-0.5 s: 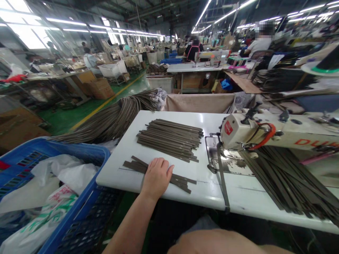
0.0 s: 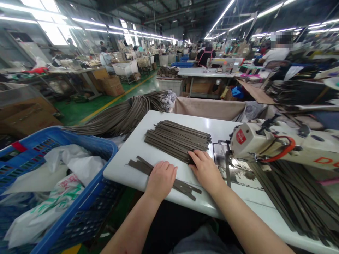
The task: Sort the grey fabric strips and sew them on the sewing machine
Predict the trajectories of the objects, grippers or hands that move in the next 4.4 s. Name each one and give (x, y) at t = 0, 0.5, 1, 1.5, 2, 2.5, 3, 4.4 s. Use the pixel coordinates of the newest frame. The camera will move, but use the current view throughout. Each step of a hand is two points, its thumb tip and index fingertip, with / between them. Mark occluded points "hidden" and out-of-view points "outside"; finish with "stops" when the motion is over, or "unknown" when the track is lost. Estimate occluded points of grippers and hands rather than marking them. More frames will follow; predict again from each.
left hand: (176, 168)/(173, 172) (173, 171)/(172, 172) (174, 171)/(174, 167) (175, 171)/(171, 175) (175, 171)/(173, 172) (176, 170)/(174, 165) (178, 171)/(177, 160) (174, 170)/(174, 158)
right hand: (192, 163)/(188, 152) (194, 168)/(188, 162) (190, 174)/(186, 176) (191, 168)/(189, 165) (189, 173)/(187, 174) (191, 173)/(190, 165) (191, 176)/(188, 172) (191, 171)/(187, 168)

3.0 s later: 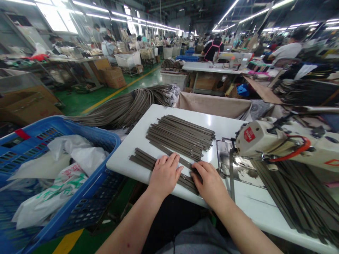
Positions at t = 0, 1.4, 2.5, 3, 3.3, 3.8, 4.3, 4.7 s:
left hand: (181, 166)/(180, 156) (178, 165)/(177, 153) (178, 165)/(176, 164) (178, 165)/(176, 162) (179, 166)/(180, 157) (178, 165)/(177, 164) (179, 165)/(179, 154) (179, 165)/(176, 164)
right hand: (194, 171)/(191, 168) (194, 167)/(190, 164) (195, 161)/(190, 156) (194, 163)/(190, 160) (192, 166)/(188, 166) (194, 162)/(190, 160) (192, 165)/(187, 168) (193, 162)/(191, 157)

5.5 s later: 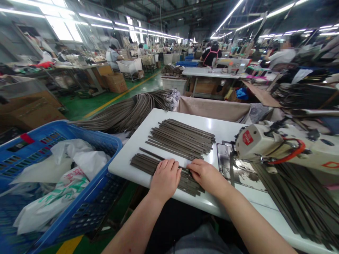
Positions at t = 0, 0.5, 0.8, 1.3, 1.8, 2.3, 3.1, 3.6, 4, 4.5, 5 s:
left hand: (179, 169)/(179, 166) (179, 169)/(177, 170) (180, 168)/(177, 171) (179, 170)/(176, 173) (177, 167)/(177, 157) (179, 169)/(177, 169) (179, 168)/(178, 159) (181, 169)/(178, 165) (181, 168)/(179, 159) (181, 169)/(178, 167) (180, 168)/(177, 168)
right hand: (192, 169)/(186, 171) (191, 163)/(188, 155) (192, 164)/(188, 162) (193, 163)/(188, 159) (191, 169)/(186, 168) (193, 167)/(188, 163) (193, 167)/(188, 163) (192, 162)/(189, 156) (189, 166)/(185, 167) (195, 159)/(191, 155) (196, 159)/(192, 157)

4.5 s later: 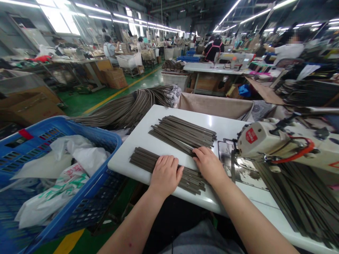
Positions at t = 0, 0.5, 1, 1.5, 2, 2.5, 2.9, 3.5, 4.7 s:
left hand: (182, 167)/(178, 165) (180, 166)/(177, 165) (180, 166)/(177, 165) (180, 166)/(178, 162) (181, 166)/(179, 157) (181, 166)/(179, 158) (181, 166)/(178, 160) (181, 165)/(179, 151) (182, 166)/(180, 161)
right hand: (196, 157)/(192, 152) (196, 157)/(193, 154) (197, 154)/(193, 152) (194, 156)/(190, 157) (194, 161)/(187, 163) (195, 156)/(193, 153) (196, 157)/(193, 154) (196, 157)/(191, 155) (195, 157)/(191, 152)

